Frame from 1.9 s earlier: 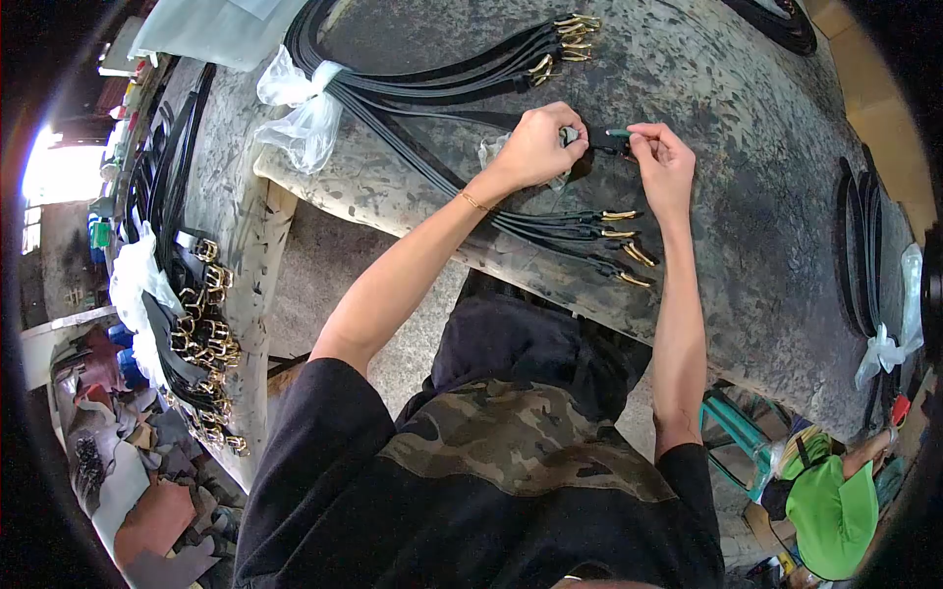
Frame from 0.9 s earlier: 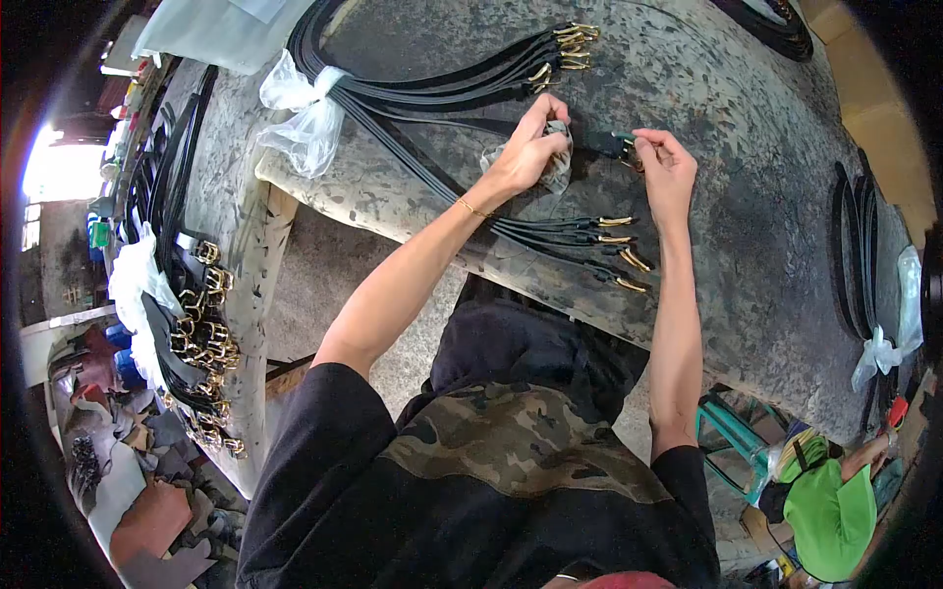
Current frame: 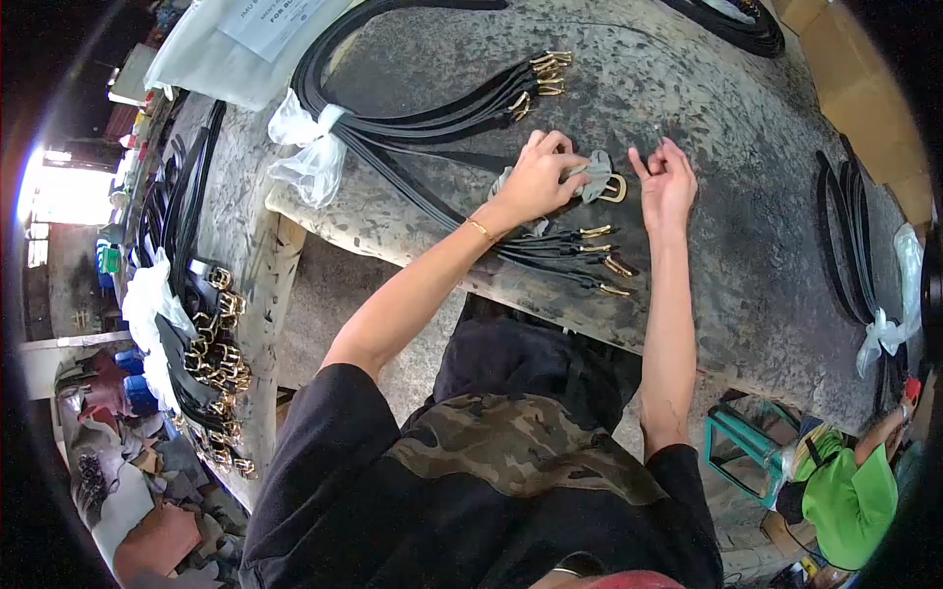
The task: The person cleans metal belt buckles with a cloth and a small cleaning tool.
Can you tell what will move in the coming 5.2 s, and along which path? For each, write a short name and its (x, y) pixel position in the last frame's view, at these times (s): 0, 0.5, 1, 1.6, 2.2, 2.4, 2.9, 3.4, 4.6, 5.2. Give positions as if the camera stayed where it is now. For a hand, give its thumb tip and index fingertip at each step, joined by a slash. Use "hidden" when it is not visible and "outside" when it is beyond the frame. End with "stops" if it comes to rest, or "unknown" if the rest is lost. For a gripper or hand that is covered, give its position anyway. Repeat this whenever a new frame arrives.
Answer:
grey cleaning cloth: (592, 177) (584, 175) (585, 188) (589, 187) (570, 165) (577, 182) (533, 172) (577, 196) (576, 190) (504, 193)
black belt with gold buckle: (483, 161) (480, 156) (487, 158) (485, 157) (481, 156) (486, 158) (458, 155) (489, 164) (481, 162) (539, 178)
left hand: (584, 182)/(582, 164) (575, 191)/(578, 174) (569, 211)/(591, 195) (575, 212)/(601, 194) (563, 185)/(573, 171) (561, 208)/(579, 185) (530, 163)/(522, 177) (549, 221)/(571, 203) (550, 213)/(568, 207) (527, 197)/(532, 175)

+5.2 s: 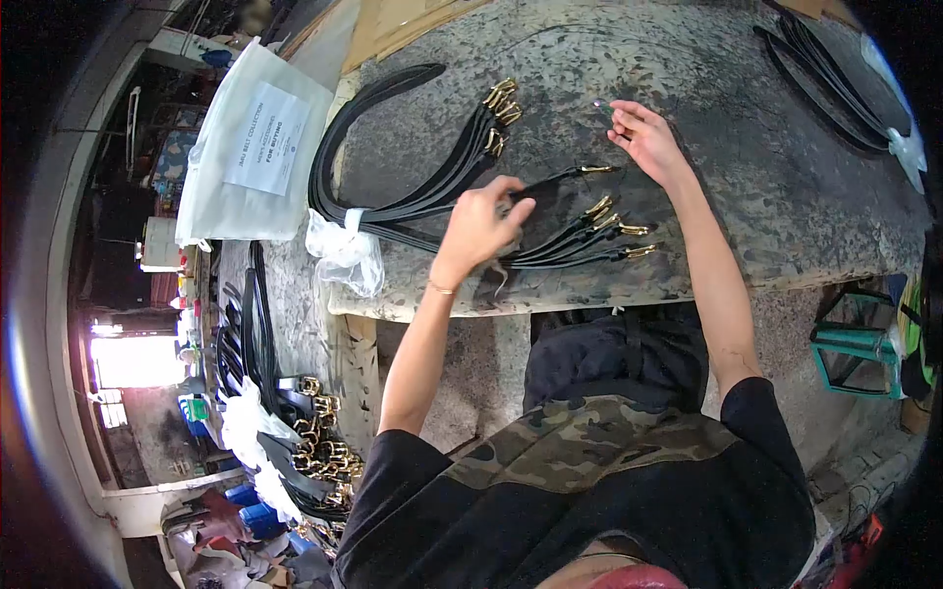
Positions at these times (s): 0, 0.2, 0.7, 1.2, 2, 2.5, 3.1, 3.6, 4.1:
grey cleaning cloth: (505, 214) (488, 218) (537, 210) (543, 194) (518, 216) (567, 237) (713, 226) (725, 255) (553, 235)
small green stick tool: (606, 109) (610, 110) (618, 108) (784, 230) (789, 262) (796, 275) (837, 339) (871, 342) (806, 218)
black belt with gold buckle: (528, 188) (471, 204) (469, 202) (472, 205) (513, 208) (513, 208) (513, 208) (513, 208) (475, 197)
left hand: (524, 207)/(520, 189) (559, 187)/(555, 169) (557, 176)/(562, 166) (560, 204)/(562, 176) (519, 226)/(521, 195) (537, 238)/(554, 201) (754, 249)/(766, 220) (730, 228)/(700, 250) (562, 188)/(555, 167)
right hand: (619, 111)/(610, 106) (623, 113)/(614, 106) (630, 115)/(621, 106) (787, 242)/(788, 231) (790, 282)/(792, 274) (801, 286)/(807, 288) (841, 349)/(840, 352) (865, 358)/(864, 348) (811, 234)/(807, 223)

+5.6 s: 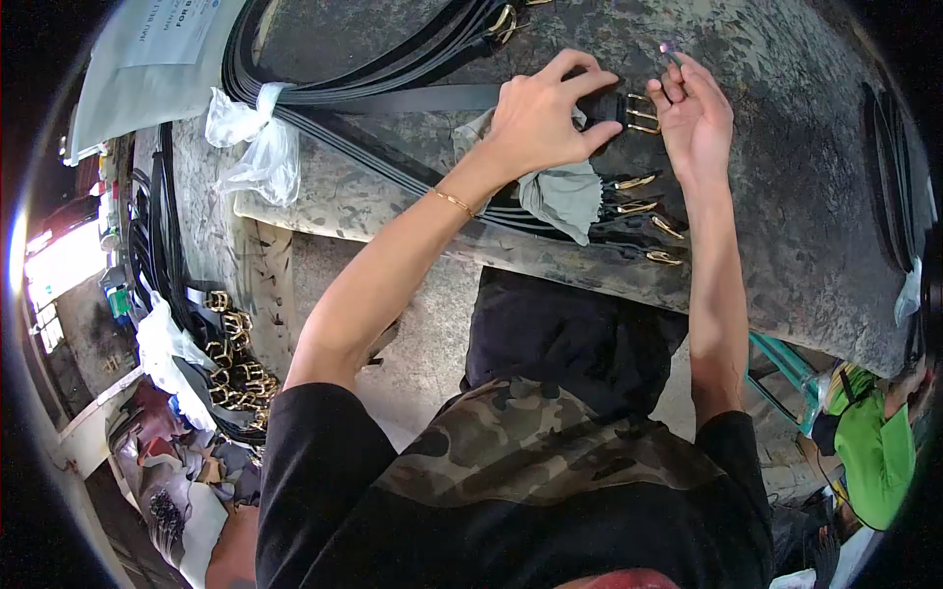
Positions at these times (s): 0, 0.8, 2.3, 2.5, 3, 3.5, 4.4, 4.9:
small green stick tool: (670, 56) (656, 68) (603, 109) (612, 108) (689, 82) (663, 86) (634, 102) (658, 90)
left hand: (612, 126)/(613, 87) (600, 98)/(596, 92) (588, 85)/(582, 80) (591, 85)/(583, 77) (617, 131)/(621, 111) (609, 116)/(611, 109) (600, 99)/(600, 94) (603, 105)/(600, 89)
right hand: (692, 72)/(677, 55) (673, 76)/(666, 64) (620, 105)/(620, 98) (632, 100)/(630, 93) (705, 87)/(697, 78) (681, 87)/(674, 79) (648, 104)/(650, 95) (674, 91)/(669, 85)

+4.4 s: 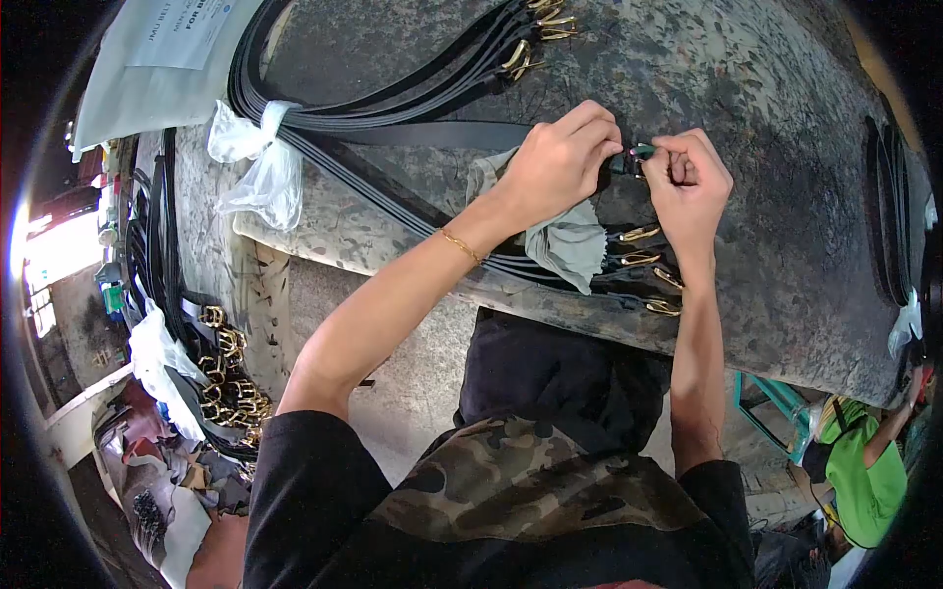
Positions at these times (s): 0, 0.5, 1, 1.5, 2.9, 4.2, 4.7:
grey cleaning cloth: (564, 239) (564, 239) (564, 239) (564, 239) (564, 239) (564, 239) (589, 209)
small green stick tool: (644, 150) (669, 138) (649, 159) (643, 158) (671, 121) (645, 117) (663, 105)
black belt with gold buckle: (471, 134) (478, 135) (476, 134) (476, 135) (468, 137) (459, 137) (457, 153)
left hand: (611, 147)/(611, 142) (613, 154)/(612, 137) (616, 178)/(620, 146) (609, 168)/(621, 144) (599, 143)/(601, 133) (582, 137)/(579, 125) (571, 225)/(592, 187)
right hand: (658, 153)/(661, 145) (685, 140)/(680, 133) (662, 159)/(662, 154) (657, 163)/(658, 153) (693, 125)/(684, 118) (659, 123)/(654, 116) (685, 109)/(672, 100)

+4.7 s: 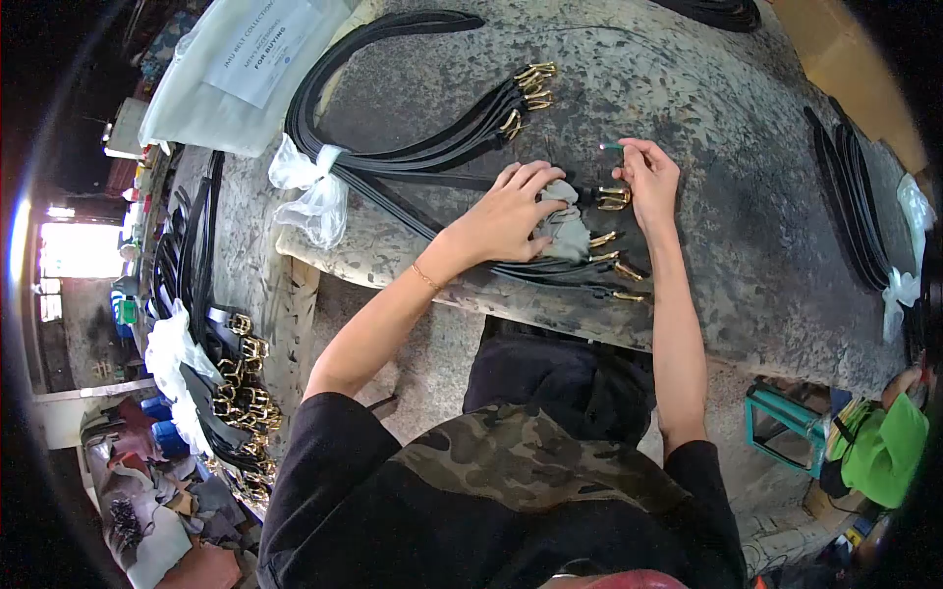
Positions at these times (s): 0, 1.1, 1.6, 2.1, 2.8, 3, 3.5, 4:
grey cleaning cloth: (561, 224) (569, 204) (596, 207) (601, 209) (600, 206) (600, 205) (549, 174) (586, 197)
small green stick tool: (611, 146) (641, 142) (661, 140) (658, 141) (657, 144) (657, 140) stops
black belt with gold buckle: (469, 183) (476, 177) (481, 178) (493, 175) (494, 175) (493, 176) (461, 178) (484, 176)
left hand: (547, 232)/(560, 203) (560, 207)/(572, 202) (597, 205)/(595, 177) (595, 204)/(593, 195) (592, 198)/(590, 185) (587, 201)/(595, 193) (541, 145)/(547, 136) (579, 200)/(594, 180)
right hand: (628, 145)/(619, 141) (656, 149)/(647, 139) (672, 150)/(663, 140) (671, 151)/(661, 141) (670, 151)/(661, 141) (670, 152)/(661, 142) (663, 153)/(653, 139) (659, 153)/(652, 140)

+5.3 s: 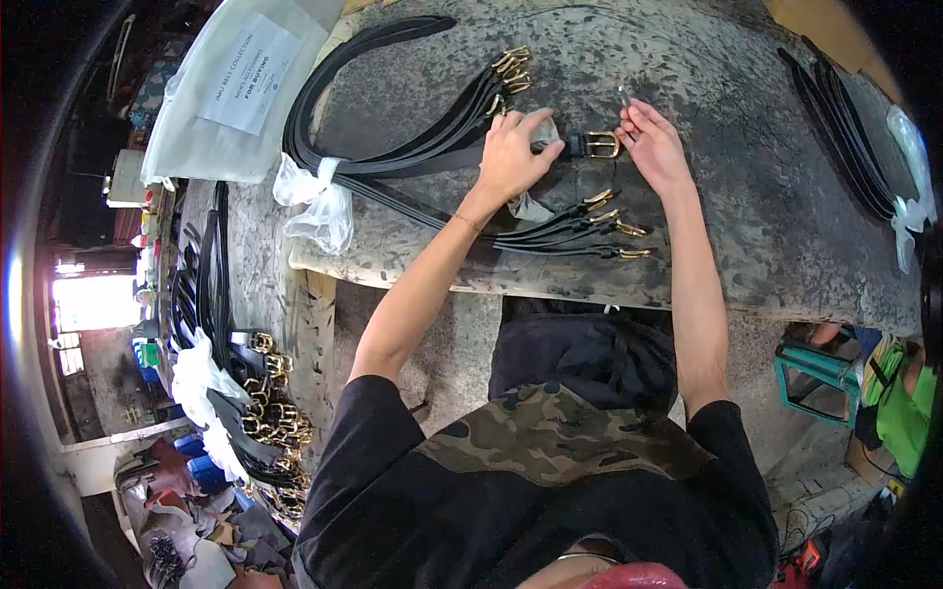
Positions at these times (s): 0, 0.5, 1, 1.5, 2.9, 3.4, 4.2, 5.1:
grey cleaning cloth: (542, 144) (523, 154) (538, 146) (524, 192) (437, 198) (460, 206) (499, 196) (513, 190)
small green stick tool: (623, 96) (622, 96) (616, 97) (620, 99) (820, 306) (801, 302) (799, 278) (563, 77)
black belt with gold buckle: (460, 158) (453, 160) (463, 165) (462, 160) (527, 207) stops
black belt with gold buckle: hidden hidden hidden hidden (475, 133) (482, 134) (457, 172) (466, 163)
left hand: (559, 147)/(550, 120) (522, 104)/(525, 107) (562, 158)/(555, 136) (567, 158)/(556, 135) (457, 128)/(448, 120) (480, 139)/(473, 131) (537, 165)/(528, 157) (551, 133)/(533, 110)
right hand: (634, 110)/(625, 101) (633, 108)/(624, 100) (628, 109)/(619, 100) (631, 110)/(622, 101) (810, 316)/(814, 312) (795, 318)/(801, 311) (800, 291)/(799, 279) (580, 82)/(570, 75)

